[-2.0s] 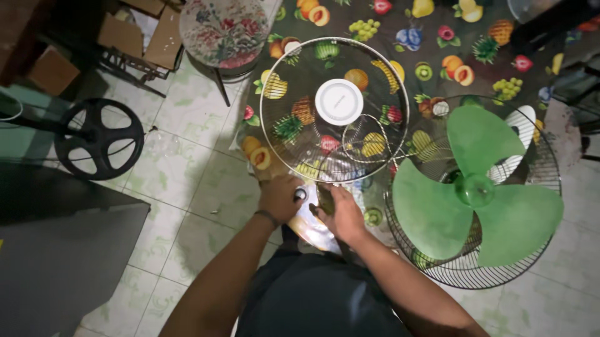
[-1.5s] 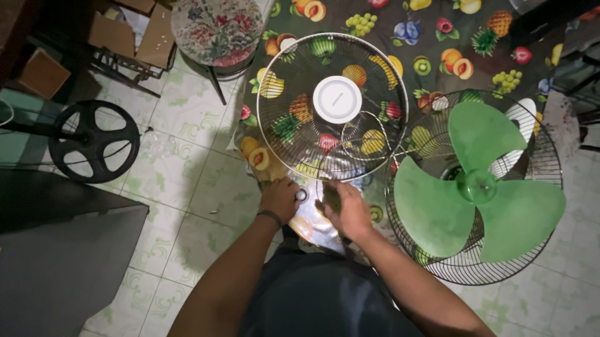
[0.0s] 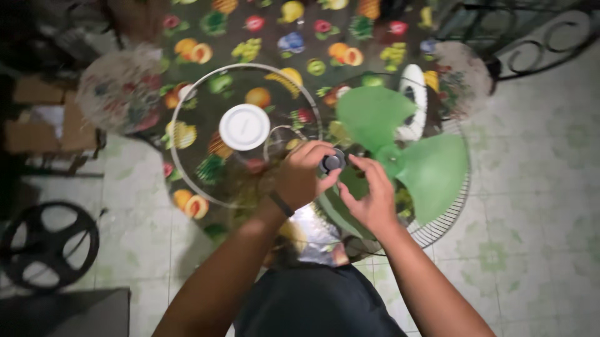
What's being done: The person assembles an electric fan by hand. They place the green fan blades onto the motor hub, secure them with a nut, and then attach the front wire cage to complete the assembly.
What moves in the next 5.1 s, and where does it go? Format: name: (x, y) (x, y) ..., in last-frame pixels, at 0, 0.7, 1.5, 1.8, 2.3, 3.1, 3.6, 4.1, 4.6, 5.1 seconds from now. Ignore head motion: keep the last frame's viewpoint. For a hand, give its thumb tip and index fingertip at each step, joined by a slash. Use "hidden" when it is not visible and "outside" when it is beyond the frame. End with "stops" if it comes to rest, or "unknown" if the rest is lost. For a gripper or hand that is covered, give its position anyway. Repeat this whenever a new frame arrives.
dark round blade nut: (332, 163) (386, 162) (388, 163) stops
left hand: (335, 173)/(330, 155) (390, 170)/(388, 156) (386, 174)/(389, 141) (383, 181)/(382, 144) (380, 184)/(375, 151) (378, 185)/(375, 151) stops
right hand: (342, 184)/(352, 156) (398, 190)/(412, 168) (397, 179)/(394, 157) (394, 175)/(396, 156) (393, 173)/(391, 157) (398, 178)/(388, 168) (388, 170)/(392, 152) (388, 172)/(393, 148) stops

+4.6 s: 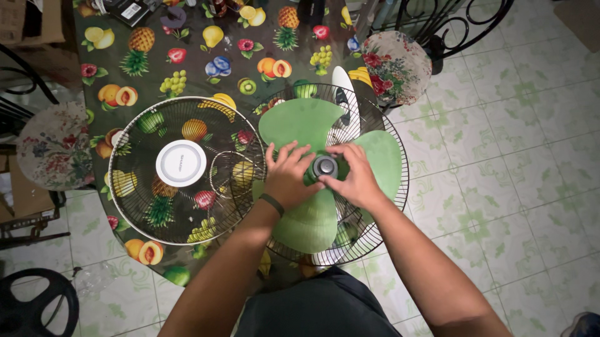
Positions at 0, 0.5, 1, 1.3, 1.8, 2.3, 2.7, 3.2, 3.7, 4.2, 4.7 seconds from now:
left hand: (322, 188)/(312, 156) (320, 186)/(313, 155) (321, 188)/(313, 156) (321, 188)/(312, 155) (321, 185)/(311, 155) (323, 185)/(311, 154) (327, 183)/(318, 146) (332, 179)/(317, 159) (330, 177)/(323, 153) (329, 178)/(337, 163) (323, 174)/(334, 161)
right hand: (325, 179)/(330, 150) (328, 178)/(326, 152) (328, 176)/(325, 149) (326, 176)/(328, 149) (325, 181)/(330, 153) (326, 180)/(330, 147) (343, 176)/(340, 147) (349, 167)/(342, 147) stops

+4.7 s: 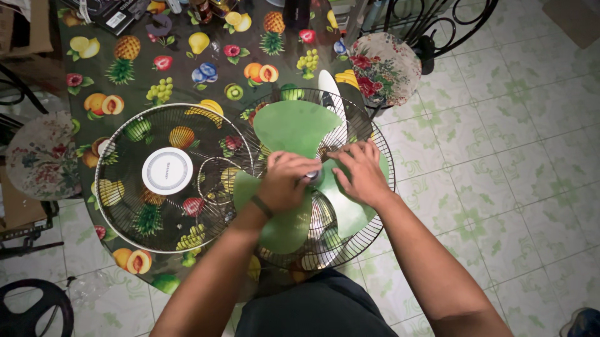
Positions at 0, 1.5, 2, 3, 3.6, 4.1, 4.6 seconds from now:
left hand: (311, 180)/(321, 166) (315, 179)/(318, 166) (314, 184)/(304, 168) (320, 183)/(302, 167) (322, 181)/(303, 158) (321, 182)/(302, 166) (327, 180)/(310, 163)

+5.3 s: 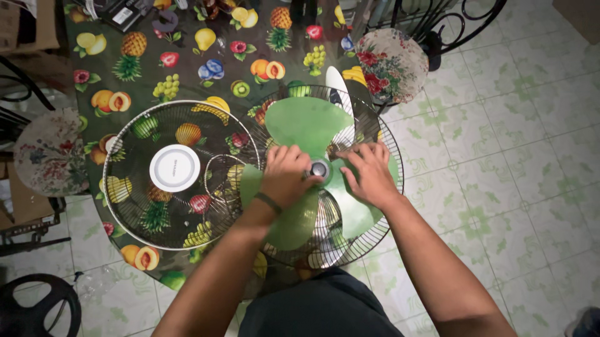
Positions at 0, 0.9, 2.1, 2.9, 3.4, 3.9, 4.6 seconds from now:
dark round blade nut: (318, 170) (318, 175) (319, 170) (311, 170) (305, 170) stops
green three-blade fan propeller: (318, 172) (318, 174) (319, 172) (304, 170) stops
left hand: (317, 182)/(306, 169) (315, 178)/(326, 171) (329, 179)/(319, 165) (201, 181)/(194, 173) (133, 206)/(131, 199) (134, 212)/(131, 206) (150, 220)/(146, 215)
right hand: (344, 171)/(338, 155) (342, 171)/(337, 155) (343, 169)/(338, 156) (281, 186)/(279, 159) (202, 232)/(195, 200) (185, 253)/(179, 224) (218, 235)/(229, 208)

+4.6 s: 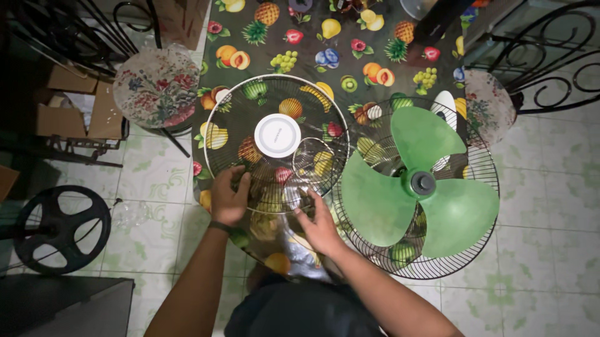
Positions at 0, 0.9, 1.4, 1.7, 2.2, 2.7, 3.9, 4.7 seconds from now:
white-rimmed front wire cage: (277, 139) (282, 142) (290, 145) (289, 147) (286, 144) (271, 145) (300, 103) (408, 155)
left hand: (248, 175)/(243, 169) (236, 149)/(223, 136) (243, 143)/(218, 137) (249, 144)/(215, 140) (223, 137)/(219, 148) (217, 138)/(208, 149) (226, 90)/(211, 98) (327, 112)/(301, 108)
right hand: (298, 211)/(310, 191) (326, 195)/(338, 196) (336, 182)/(334, 201) (331, 189)/(335, 184) (328, 180)/(325, 185) (317, 184)/(319, 191) (359, 187)/(366, 189) (486, 263)/(473, 252)

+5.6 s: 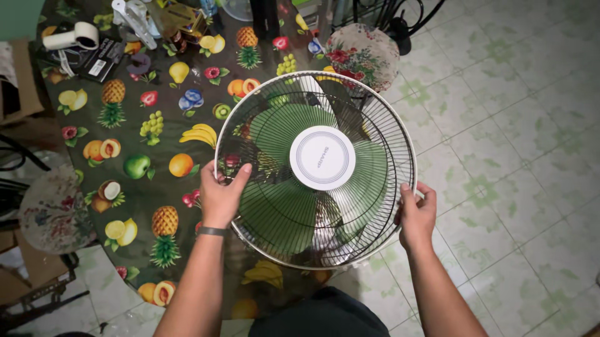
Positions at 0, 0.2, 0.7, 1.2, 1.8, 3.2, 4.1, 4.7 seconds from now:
white-rimmed front wire cage: (321, 162) (325, 161) (326, 162) (312, 163) (313, 164) (312, 173) stops
left hand: (248, 168)/(222, 163) (250, 166)/(226, 157) (231, 179)/(225, 162) (243, 177)/(215, 159) (249, 180)/(214, 163) (247, 183)/(226, 168) (210, 180)/(222, 181) (214, 191)/(222, 191)
right hand: (405, 184)/(413, 184) (414, 177)/(419, 183) (411, 179)/(412, 181) (394, 183)/(400, 180) (388, 188)/(402, 179) (387, 184)/(386, 185) (400, 176)/(388, 180) (401, 177)/(390, 179)

